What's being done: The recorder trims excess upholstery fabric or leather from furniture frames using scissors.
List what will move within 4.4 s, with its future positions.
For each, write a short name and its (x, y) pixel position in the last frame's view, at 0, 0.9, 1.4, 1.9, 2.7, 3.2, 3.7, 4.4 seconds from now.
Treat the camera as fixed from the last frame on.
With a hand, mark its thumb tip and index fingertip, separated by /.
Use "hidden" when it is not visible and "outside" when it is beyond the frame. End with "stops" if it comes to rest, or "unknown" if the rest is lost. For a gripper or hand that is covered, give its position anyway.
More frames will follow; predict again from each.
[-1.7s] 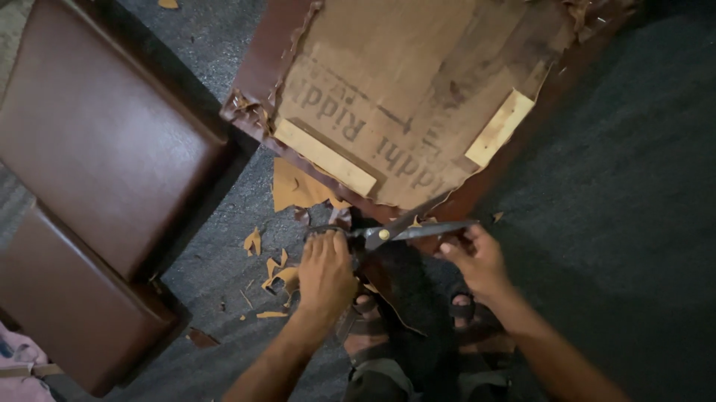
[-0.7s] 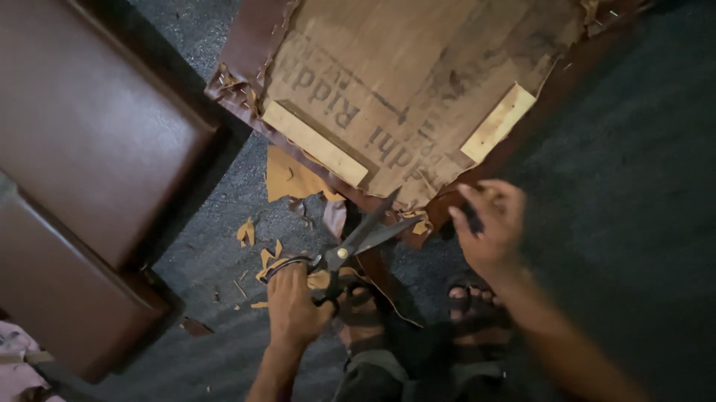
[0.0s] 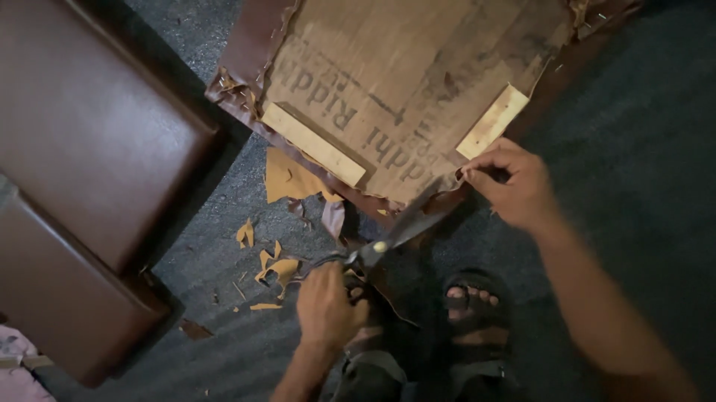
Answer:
large black-handled scissors: (379, 247) (374, 227) (369, 230) (356, 225) (275, 235) (293, 235) (306, 246) (291, 253)
leather-edged plywood seat panel with wooden blocks: (409, 74) (409, 74) (401, 55) (365, 73) (361, 97) (384, 72) (378, 73) (227, 121)
left hand: (355, 294)/(338, 265) (366, 280)/(357, 265) (365, 284)/(353, 262) (366, 276)/(352, 265) (314, 274)/(288, 262) (321, 279)/(296, 265) (317, 294)/(297, 277) (305, 299)/(277, 283)
right hand: (467, 174)/(466, 169) (544, 153)/(602, 95) (585, 9)/outside (555, 60)/(587, 29) (556, 149)/(585, 118) (568, 157)/(608, 127) (514, 171)/(515, 122) (217, 169)/(204, 161)

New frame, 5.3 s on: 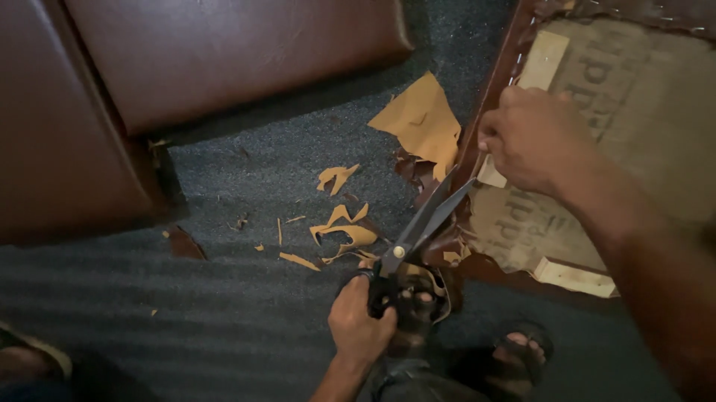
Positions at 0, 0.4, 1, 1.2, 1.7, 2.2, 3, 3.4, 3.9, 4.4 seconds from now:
large black-handled scissors: (399, 252) (414, 241) (418, 241) (416, 241) (415, 229) (418, 211) (424, 190) (428, 176) (430, 147) (404, 177)
left hand: (388, 304)/(368, 274) (401, 299)/(383, 268) (407, 298)/(400, 279) (406, 301)/(396, 276) (394, 284)/(387, 265) (398, 270)/(390, 247) (405, 250)/(395, 225) (405, 239)/(394, 214) (405, 215)/(395, 194) (404, 243)/(393, 216)
right hand: (485, 140)/(487, 136) (480, 141)/(477, 139) (505, 106)/(500, 107) (519, 100)/(508, 103) (529, 159)/(548, 113) (519, 155)/(534, 115) stops

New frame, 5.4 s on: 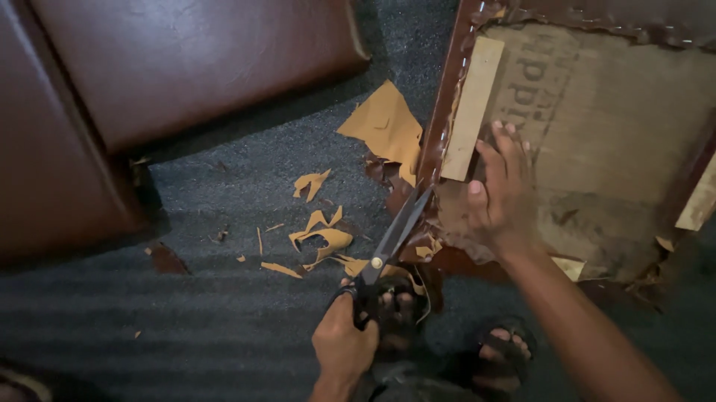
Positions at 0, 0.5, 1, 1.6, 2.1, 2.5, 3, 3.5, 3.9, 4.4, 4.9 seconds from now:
large black-handled scissors: (377, 262) (379, 253) (384, 248) (385, 234) (385, 224) (388, 214) (391, 203) (394, 186) (394, 175) (396, 157) (395, 145)
left hand: (368, 316)/(353, 288) (364, 307)/(351, 283) (373, 303)/(360, 280) (366, 285)/(359, 261) (369, 277)/(358, 255) (374, 271)/(365, 253) (378, 262)/(366, 238) (377, 245)/(365, 224) (377, 237)/(367, 224) (375, 223)/(363, 203) (369, 210)/(359, 186)

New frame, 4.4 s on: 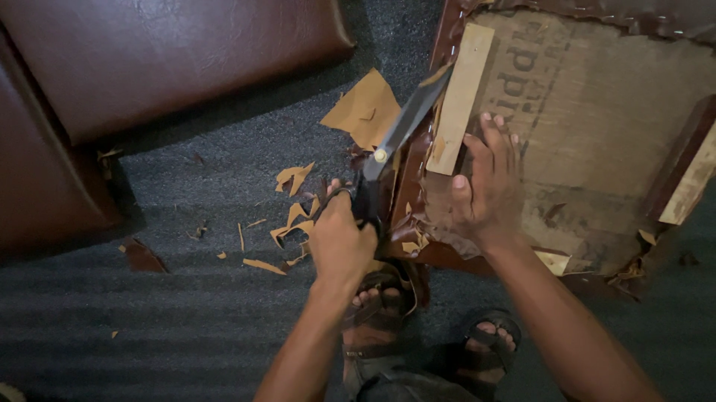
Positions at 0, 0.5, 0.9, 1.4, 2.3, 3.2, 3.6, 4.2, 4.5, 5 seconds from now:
large black-handled scissors: (380, 155) (379, 143) (373, 136) (373, 129) (363, 222) (329, 227) (322, 229) (325, 230) (322, 227) (344, 233)
leather-edged plywood seat panel with wooden blocks: (559, 130) (559, 130) (559, 130) (559, 130) (559, 130) (559, 130) (559, 130) (528, 130) (533, 109) (557, 149)
left hand: (362, 223)/(349, 203) (355, 209)/(345, 185) (345, 198)/(336, 173) (354, 196)/(344, 174) (362, 280)/(339, 249) (338, 277)/(318, 260) (334, 277)/(312, 260) (334, 277)/(315, 262) (333, 276)/(313, 259) (336, 285)/(322, 260)
right hand: (460, 173)/(468, 138) (457, 171)/(466, 136) (453, 170)/(462, 136) (449, 169)/(458, 135) (446, 167)/(456, 130) (441, 135)/(440, 130) (498, 55)/(501, 60) (432, 104)/(428, 97) (474, 47)/(466, 44) (476, 172)/(473, 171)

